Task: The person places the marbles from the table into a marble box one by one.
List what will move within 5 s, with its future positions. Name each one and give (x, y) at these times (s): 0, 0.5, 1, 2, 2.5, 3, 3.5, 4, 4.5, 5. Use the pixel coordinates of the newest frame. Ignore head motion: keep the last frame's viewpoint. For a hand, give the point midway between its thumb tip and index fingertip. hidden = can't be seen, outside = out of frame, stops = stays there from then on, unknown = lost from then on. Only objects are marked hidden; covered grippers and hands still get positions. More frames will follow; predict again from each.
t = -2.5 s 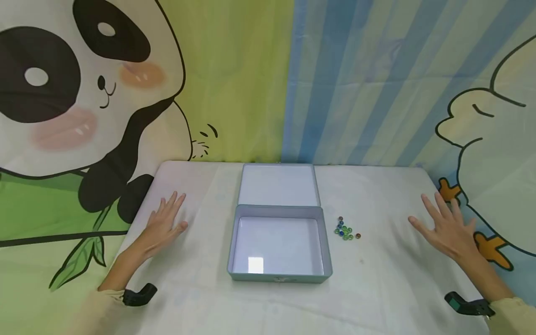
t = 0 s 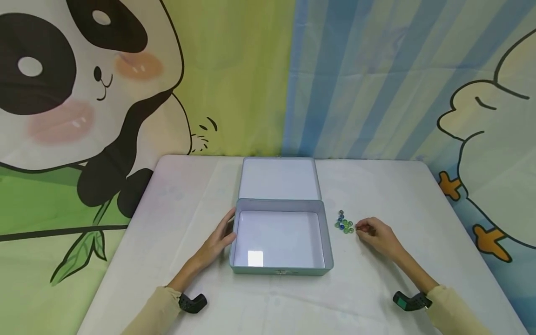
red marble: (358, 229) (358, 229) (354, 216) (267, 204) (244, 225) (242, 227) (242, 226) (243, 230) (248, 237) (248, 237)
right hand: (358, 231) (359, 231) (354, 218) (265, 209) (242, 229) (241, 232) (240, 233) (241, 235) (253, 228) (295, 215)

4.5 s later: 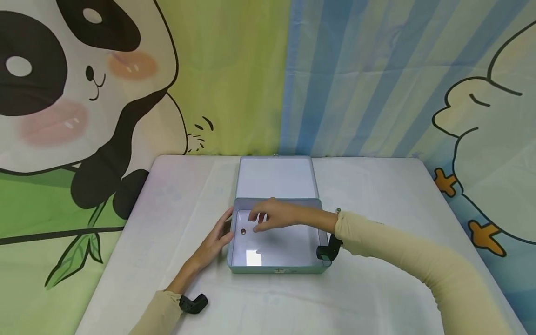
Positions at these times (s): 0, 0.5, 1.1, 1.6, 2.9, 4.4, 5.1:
pale green glass marble: (348, 228) (348, 228) (348, 228) (348, 228) (349, 227) (307, 202) (256, 210)
right hand: (250, 228) (292, 214) (350, 214) (351, 231) (350, 231) (306, 205) (254, 214)

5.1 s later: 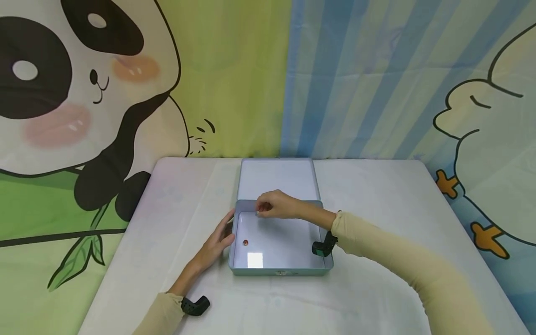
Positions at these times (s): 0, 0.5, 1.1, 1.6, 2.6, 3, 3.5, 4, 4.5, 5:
pale green glass marble: (257, 212) (247, 223) (249, 226) (248, 226) (244, 234) stops
right hand: (255, 215) (245, 225) (248, 228) (248, 228) (259, 217) (295, 200) (342, 196) (353, 218) (349, 224) (349, 223)

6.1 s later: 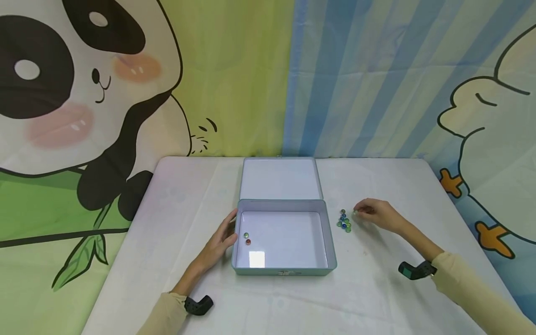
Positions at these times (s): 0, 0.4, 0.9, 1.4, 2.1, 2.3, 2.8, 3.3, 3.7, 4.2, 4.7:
green glass marble: (354, 211) (347, 204) (334, 205) (300, 205) (259, 228) (259, 230) (259, 229) (248, 225) stops
right hand: (356, 214) (348, 207) (336, 208) (299, 207) (258, 231) (257, 233) (257, 232) (284, 198) (336, 198) (352, 233) (349, 235)

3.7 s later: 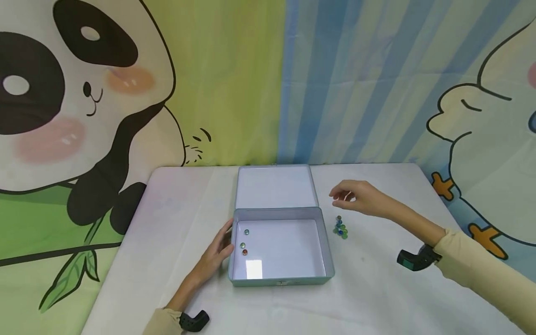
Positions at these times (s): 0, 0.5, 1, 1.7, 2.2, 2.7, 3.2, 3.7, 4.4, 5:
green glass marble: (344, 236) (344, 236) (344, 235) (344, 233) (346, 230) (336, 216) (305, 207) (266, 225) (254, 234) (254, 235)
right hand: (331, 204) (348, 239) (345, 240) (344, 239) (347, 234) (336, 217) (303, 210) (264, 229) (253, 236) (252, 234)

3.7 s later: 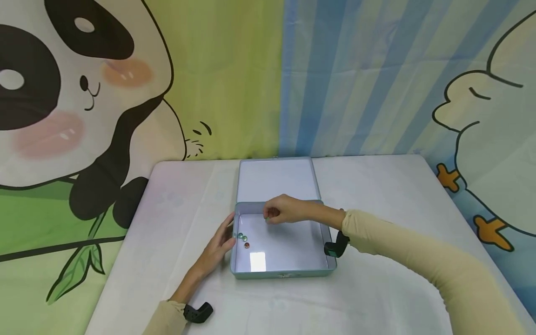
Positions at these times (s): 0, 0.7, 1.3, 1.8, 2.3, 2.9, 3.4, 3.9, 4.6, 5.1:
green glass marble: (267, 220) (256, 228) (255, 229) (248, 234) stops
green glass marble: (345, 220) (345, 220) (345, 220) (345, 220) (345, 220) (345, 220) (342, 217) (341, 218) (342, 208) (302, 205)
right hand: (265, 223) (255, 230) (254, 228) (281, 217) (341, 208) (345, 221) (341, 221) (339, 221) (341, 211) (301, 208)

